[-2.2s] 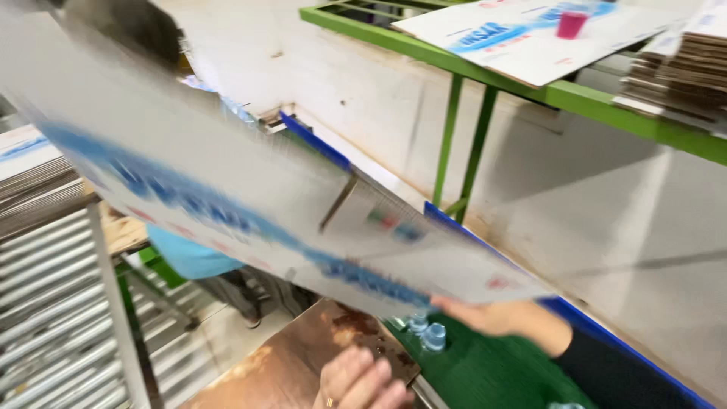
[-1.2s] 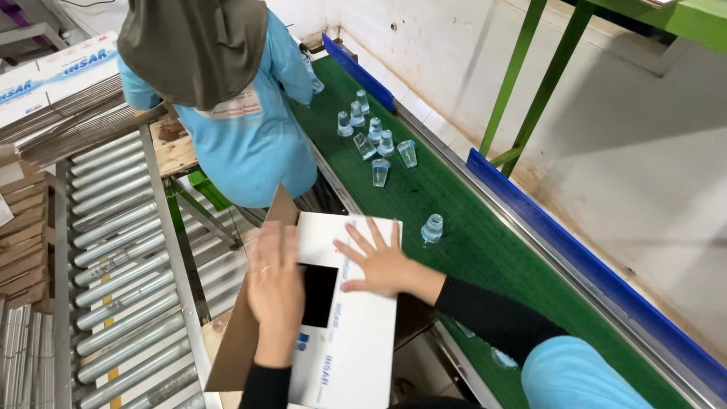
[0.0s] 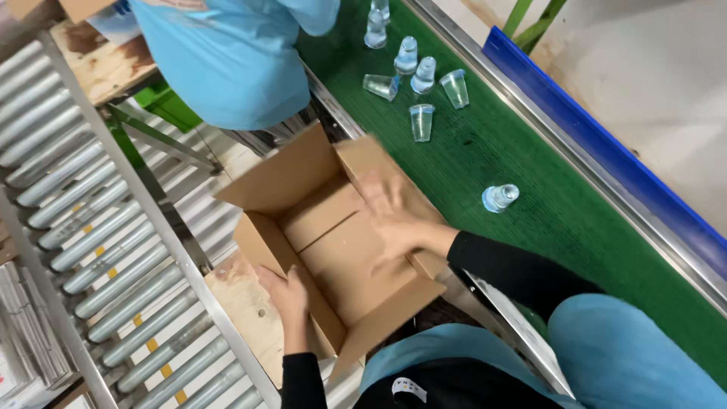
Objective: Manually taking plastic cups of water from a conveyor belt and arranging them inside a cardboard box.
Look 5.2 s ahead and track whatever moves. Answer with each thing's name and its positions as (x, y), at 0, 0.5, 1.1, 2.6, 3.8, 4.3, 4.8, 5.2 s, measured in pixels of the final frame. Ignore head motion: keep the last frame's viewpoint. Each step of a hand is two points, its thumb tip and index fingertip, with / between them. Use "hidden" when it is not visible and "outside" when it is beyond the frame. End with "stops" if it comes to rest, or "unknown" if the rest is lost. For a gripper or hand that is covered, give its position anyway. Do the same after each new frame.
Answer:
cardboard box: (335, 250) (329, 253) (320, 259) stops
bunch of water cups: (500, 198) (500, 198) (456, 203) (289, 237) stops
bunch of water cups: hidden (612, 328) (617, 348) (347, 241) stops
bunch of water cups: hidden hidden hidden (472, 204) (313, 276) (310, 265) (315, 270) (315, 270)
bunch of water cups: (415, 66) (415, 66) (415, 66) (511, 177) (428, 240) (355, 274) (372, 278) (372, 278)
bunch of water cups: hidden hidden hidden (471, 172) (471, 172) (471, 172) (472, 186) (536, 178)
bunch of water cups: (377, 23) (377, 23) (377, 23) (377, 23) (377, 23) (377, 23) (377, 23) (623, 278)
right hand: (372, 284)/(354, 209) (516, 294)/(511, 280) (617, 373)/(622, 352) (487, 192)/(497, 166) (444, 255)/(448, 208) (372, 305)/(363, 285) (647, 310)/(649, 302) (625, 286)/(668, 266)

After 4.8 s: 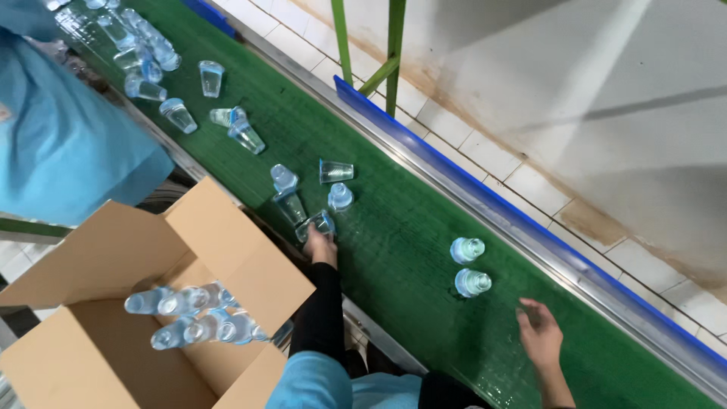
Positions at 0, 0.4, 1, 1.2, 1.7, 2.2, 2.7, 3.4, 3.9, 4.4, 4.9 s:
bunch of water cups: (320, 223) (377, 206) (220, 352) (222, 354) (204, 373) stops
bunch of water cups: (469, 266) (496, 283) (295, 222) (141, 260) (170, 269) (170, 269) (170, 269) hidden hidden hidden hidden
bunch of water cups: hidden hidden hidden hidden hidden (381, 251) (356, 230) (152, 272) (150, 287) stops
bunch of water cups: hidden hidden hidden (279, 280) (279, 280) (488, 282) (433, 293) (178, 249) (195, 263) (195, 263) hidden
bunch of water cups: hidden hidden hidden hidden hidden hidden hidden hidden (342, 279) (343, 213) (366, 256)
bunch of water cups: hidden hidden hidden hidden hidden hidden hidden (338, 242) (407, 256) (488, 297) (367, 216)
left hand: (308, 218)/(311, 228) (399, 223)/(371, 206) (263, 354)/(240, 336) (272, 358)/(247, 343) (263, 358)/(273, 333) (396, 248)/(372, 252) (380, 243)/(369, 235) (202, 280)/(171, 275) (363, 281)/(362, 279) (330, 225)/(347, 214) (364, 259)/(351, 238)
right hand: (516, 312)/(519, 303) (492, 292)/(530, 266) (300, 240)/(301, 201) (149, 264)/(139, 248) (315, 244)/(332, 231) (491, 311)/(485, 273) (445, 324)/(438, 300) (196, 286)/(163, 256) (407, 240)/(393, 256) (486, 306)/(471, 308) (382, 200)/(367, 205)

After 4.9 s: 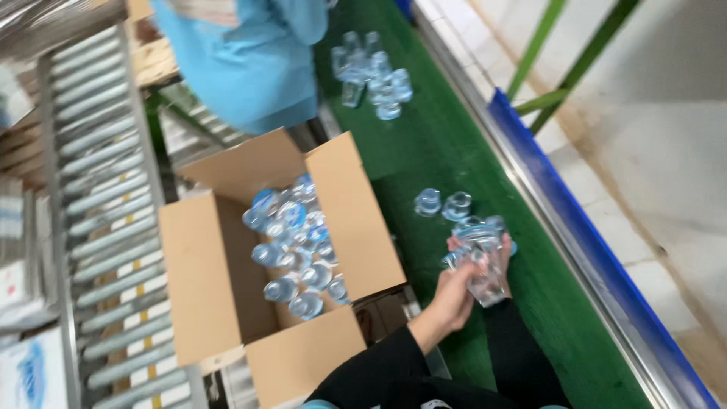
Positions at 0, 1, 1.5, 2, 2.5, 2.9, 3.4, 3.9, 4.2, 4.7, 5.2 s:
bunch of water cups: (475, 273) (291, 248) hidden hidden hidden hidden hidden hidden hidden hidden hidden
bunch of water cups: (483, 235) (297, 230) hidden hidden hidden hidden hidden hidden hidden hidden hidden
bunch of water cups: hidden hidden (469, 305) (459, 257) (436, 307) (179, 322) (208, 322) (273, 302) stops
bunch of water cups: (457, 207) (457, 207) (508, 310) (549, 382) (480, 224) (328, 243) (317, 290) (318, 304) stops
bunch of water cups: hidden hidden hidden hidden (442, 231) (442, 231) (442, 231) (498, 301) (554, 349) (590, 332) (420, 210)
clear water cup: hidden hidden (400, 180) (400, 180) (400, 180) (400, 180) (400, 180) (400, 180) (479, 337) (519, 359) (421, 324)
left hand: (475, 276)/(466, 249) (322, 267)/(322, 266) (461, 325)/(460, 314) (453, 256)/(457, 258) (433, 331)/(439, 293) (198, 371)/(185, 355) (254, 330)/(194, 310) (447, 365)/(464, 343) (493, 370)/(509, 348) (534, 393)/(535, 356) (410, 356)/(416, 310)
right hand: (503, 227)/(484, 224) (330, 252)/(312, 228) (506, 323)/(535, 296) (532, 400)/(556, 386) (502, 225)/(484, 219) (327, 285)/(331, 248) (312, 332)/(310, 301) (488, 303)/(528, 285) (553, 345)/(574, 338) (597, 339)/(622, 328) (429, 220)/(440, 178)

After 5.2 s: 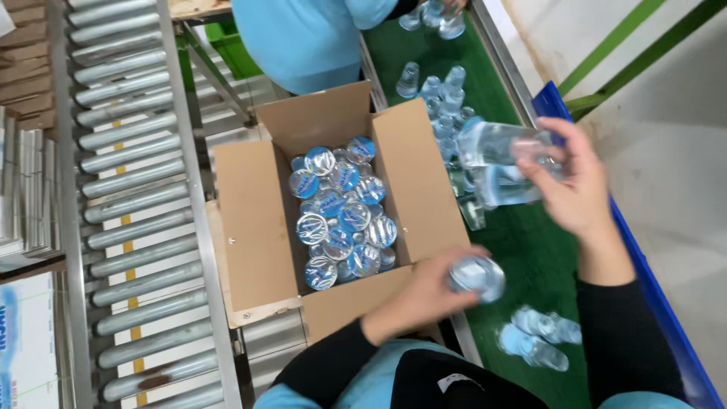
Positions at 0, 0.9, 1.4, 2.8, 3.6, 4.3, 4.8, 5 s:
bunch of water cups: (505, 162) (369, 174) (369, 174) hidden hidden hidden hidden hidden
clear water cup: (475, 278) (310, 181) (310, 181) (310, 181) hidden hidden hidden hidden
bunch of water cups: hidden (503, 302) (553, 353) (361, 229) hidden hidden hidden hidden
bunch of water cups: hidden (497, 233) (522, 276) (322, 242) hidden hidden hidden hidden
bunch of water cups: hidden hidden hidden (523, 298) (329, 240) (323, 264) (331, 261) (332, 272)
bunch of water cups: hidden hidden hidden (539, 372) (390, 129) (390, 258) (374, 264) (374, 264)
left hand: (474, 304)/(481, 262) (491, 270)/(499, 261) (517, 306)/(517, 289) (526, 344)/(539, 313) (353, 257)/(323, 242) (348, 291)/(329, 274) (343, 276)/(330, 271) (353, 291)/(325, 258)
right hand: (517, 171)/(539, 129) (504, 310)/(515, 296) (560, 339)/(576, 335) (550, 362)/(590, 371) (425, 162)/(406, 143) (385, 276)/(384, 245) (468, 212)/(493, 220) (478, 221)/(486, 222)

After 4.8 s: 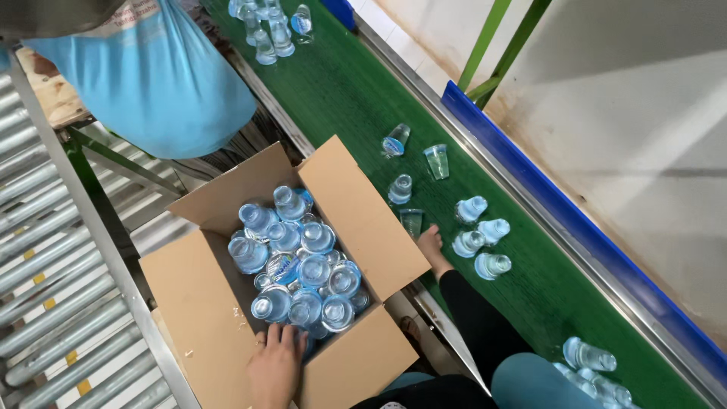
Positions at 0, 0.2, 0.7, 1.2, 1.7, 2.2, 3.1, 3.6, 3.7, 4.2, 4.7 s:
bunch of water cups: (290, 329) (293, 344) (297, 337) hidden hidden hidden (281, 344) hidden hidden hidden hidden
clear water cup: (411, 224) (423, 222) (269, 255) hidden hidden hidden hidden hidden hidden hidden hidden
bunch of water cups: (400, 190) (400, 190) (400, 190) (469, 264) (544, 355) (479, 310) (304, 191) (296, 217) stops
bunch of water cups: (436, 161) (436, 161) (436, 161) (436, 161) (503, 233) (470, 226) (237, 241) (238, 230) stops
bunch of water cups: hidden hidden hidden hidden hidden hidden hidden (421, 172) (421, 172) (421, 172) (485, 230)
left hand: (307, 340)/(292, 340) (321, 354)/(282, 331) (319, 346)/(281, 330) (477, 313)/(471, 292) (508, 226)/(500, 234) (498, 239)/(479, 227) (276, 264)/(235, 241) (304, 249)/(269, 219) (312, 244)/(279, 216) (300, 241)/(265, 222) (271, 327)/(225, 321)
right hand: (407, 227)/(433, 225) (420, 231)/(428, 229) (278, 279)/(263, 275) (462, 282)/(475, 263) (510, 344)/(519, 339) unknown

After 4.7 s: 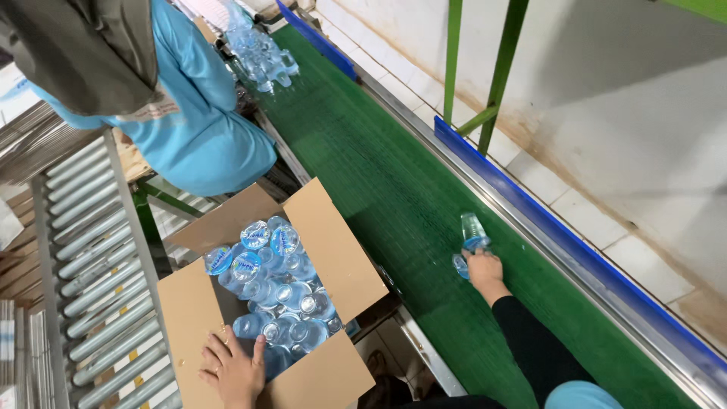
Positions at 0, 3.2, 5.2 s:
bunch of water cups: (469, 248) (287, 288) hidden
bunch of water cups: hidden (309, 164) (215, 336)
left hand: (262, 339)/(227, 332) outside (206, 402)/(208, 397)
right hand: (476, 269)/(462, 251) (340, 290)/(340, 262) (265, 377)/(247, 328)

